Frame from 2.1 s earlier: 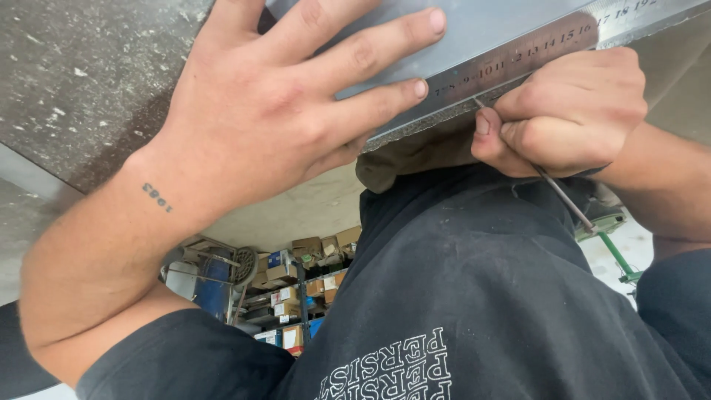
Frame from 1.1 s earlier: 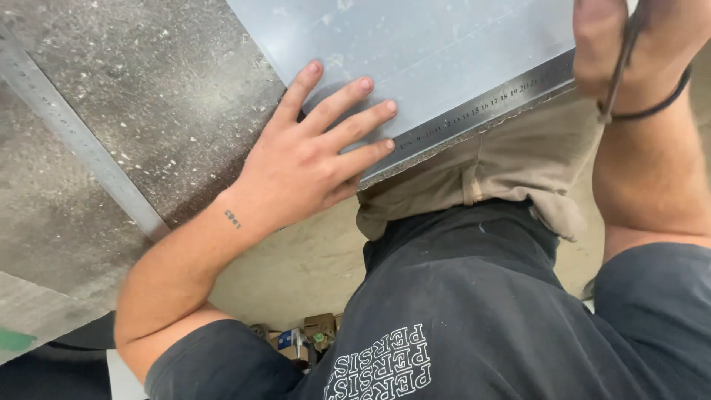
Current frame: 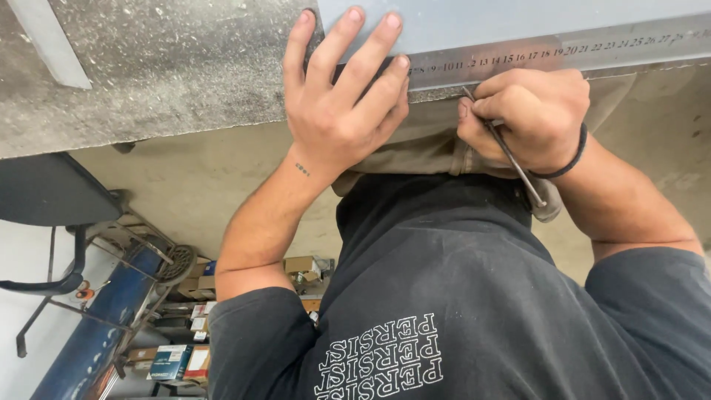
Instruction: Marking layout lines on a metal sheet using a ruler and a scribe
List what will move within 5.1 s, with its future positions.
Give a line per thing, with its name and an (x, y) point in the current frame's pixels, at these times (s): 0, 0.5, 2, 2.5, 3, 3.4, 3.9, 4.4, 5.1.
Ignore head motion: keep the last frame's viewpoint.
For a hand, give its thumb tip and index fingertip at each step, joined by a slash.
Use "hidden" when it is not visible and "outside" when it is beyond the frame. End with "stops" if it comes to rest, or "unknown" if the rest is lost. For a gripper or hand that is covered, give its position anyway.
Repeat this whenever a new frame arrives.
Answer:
long metal nail scribe: (503, 146) (502, 146) hidden outside outside (636, 85) (612, 81) (524, 137) (524, 134)
left hand: (403, 72)/(400, 67) (403, 68)/(400, 66) (412, 70)/(405, 65) (412, 62)/(409, 61) (415, 65)/(411, 63) (410, 76)/(404, 68) (442, 107)/(466, 76) (448, 98)/(475, 75) (445, 93)/(474, 68)

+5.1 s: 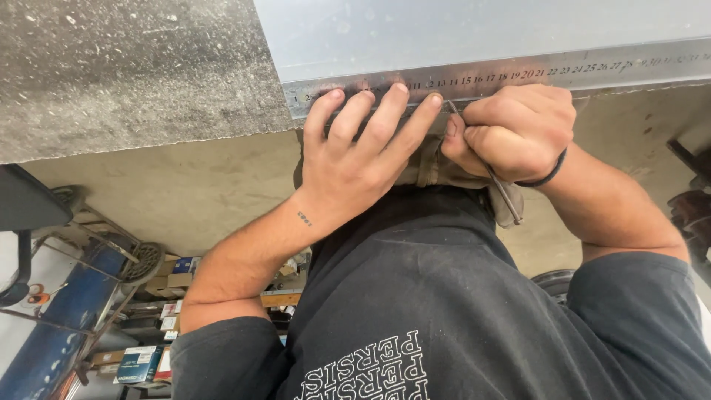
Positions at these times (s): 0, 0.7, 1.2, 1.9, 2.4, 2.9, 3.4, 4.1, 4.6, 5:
long metal nail scribe: (484, 162) (485, 161) (484, 161) (494, 162) (536, 154) (524, 162) (509, 159) (511, 157) (510, 159) (518, 157)
right hand: (452, 120)/(483, 142) (455, 114)/(483, 142) (453, 115)/(483, 142) (459, 112)/(493, 141) (492, 101)/(523, 131) (490, 109)/(513, 137) (479, 105)/(500, 133) (484, 104)/(508, 134) (480, 104)/(506, 133) (483, 103)/(513, 133)

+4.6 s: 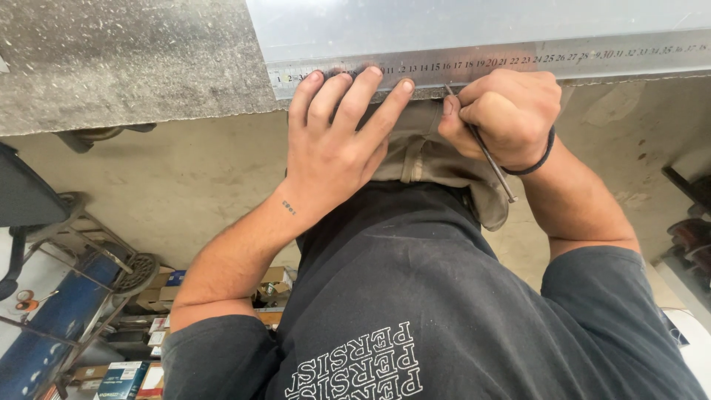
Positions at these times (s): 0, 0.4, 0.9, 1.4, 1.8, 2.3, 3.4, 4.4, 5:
long metal nail scribe: (480, 142) (487, 139) (492, 134) (493, 125) (571, 96) outside (563, 101) (514, 136) (514, 137)
left hand: (377, 110)/(406, 84) (376, 110)/(407, 80) (378, 114)/(407, 87) (381, 120)/(410, 96) (381, 122)/(412, 98) (390, 123)/(415, 93) (427, 113)/(452, 85) (432, 99)/(455, 72) (431, 97)/(455, 71)
right hand: (450, 90)/(475, 117) (453, 88)/(481, 117) (454, 91)/(482, 113) (461, 85)/(487, 103) (517, 46)/(545, 53) outside (489, 78)/(519, 81) (477, 89)/(502, 110) (479, 86)/(505, 112)

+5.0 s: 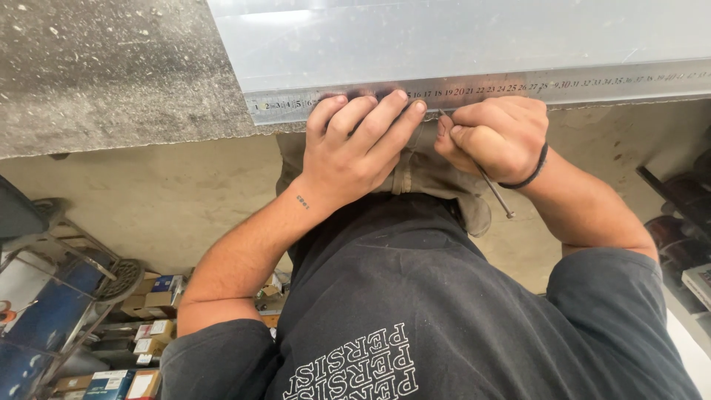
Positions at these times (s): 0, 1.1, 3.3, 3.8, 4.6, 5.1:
long metal nail scribe: (477, 164) (476, 163) outside (583, 135) (522, 148) (523, 157)
left hand: (398, 130)/(419, 105) (384, 113)/(416, 104) (408, 143)/(429, 114) (410, 136)/(428, 112) (412, 124)/(426, 109) (419, 116)/(445, 95)
right hand: (444, 117)/(469, 141) (447, 118)/(467, 139) outside (516, 106)/(523, 90) (478, 117)/(497, 128) (477, 119)/(496, 135)

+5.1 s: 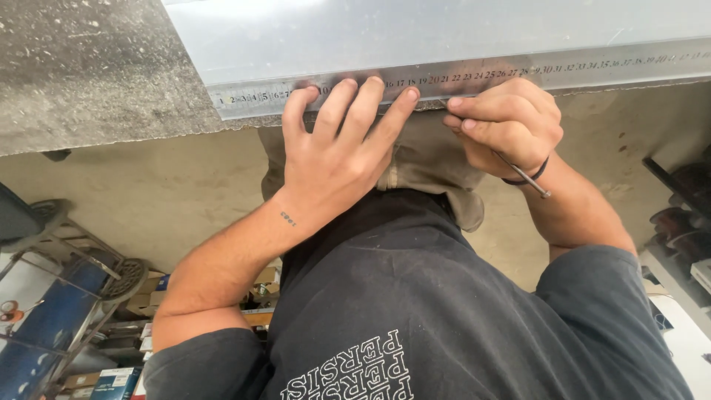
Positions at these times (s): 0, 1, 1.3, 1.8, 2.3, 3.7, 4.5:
left hand: (386, 112)/(411, 89) (388, 131)/(408, 101) (389, 130)/(407, 98) (389, 127)/(406, 98) (389, 126)/(407, 96) (391, 125)/(407, 97) (383, 125)/(404, 97)

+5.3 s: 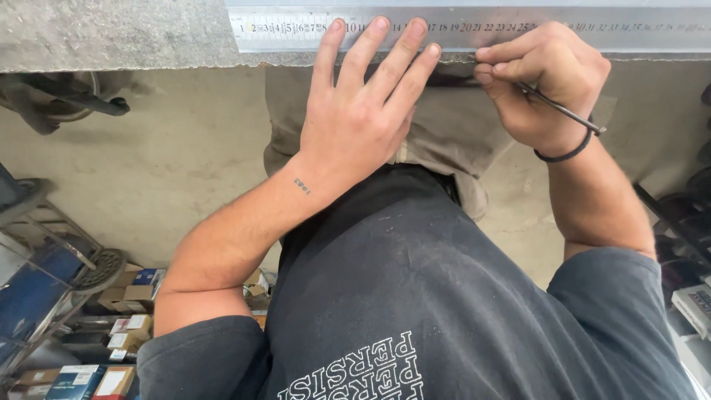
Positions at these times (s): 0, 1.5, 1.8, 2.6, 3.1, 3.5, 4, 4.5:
long metal nail scribe: (538, 96) (538, 93) (570, 66) outside outside (572, 86) (548, 112) (546, 112)
left hand: (407, 77)/(433, 45) (409, 84)/(435, 48) (421, 79)/(434, 54) (449, 78)/(469, 46) (450, 87)/(474, 46) (443, 61)/(474, 42) (462, 33)/(472, 39) (462, 31)/(472, 35)
right hand: (478, 60)/(503, 78) (477, 55)/(502, 77) (496, 42)/(530, 54) outside outside (512, 51)/(534, 65) (504, 66)/(518, 80) (501, 63)/(515, 79)

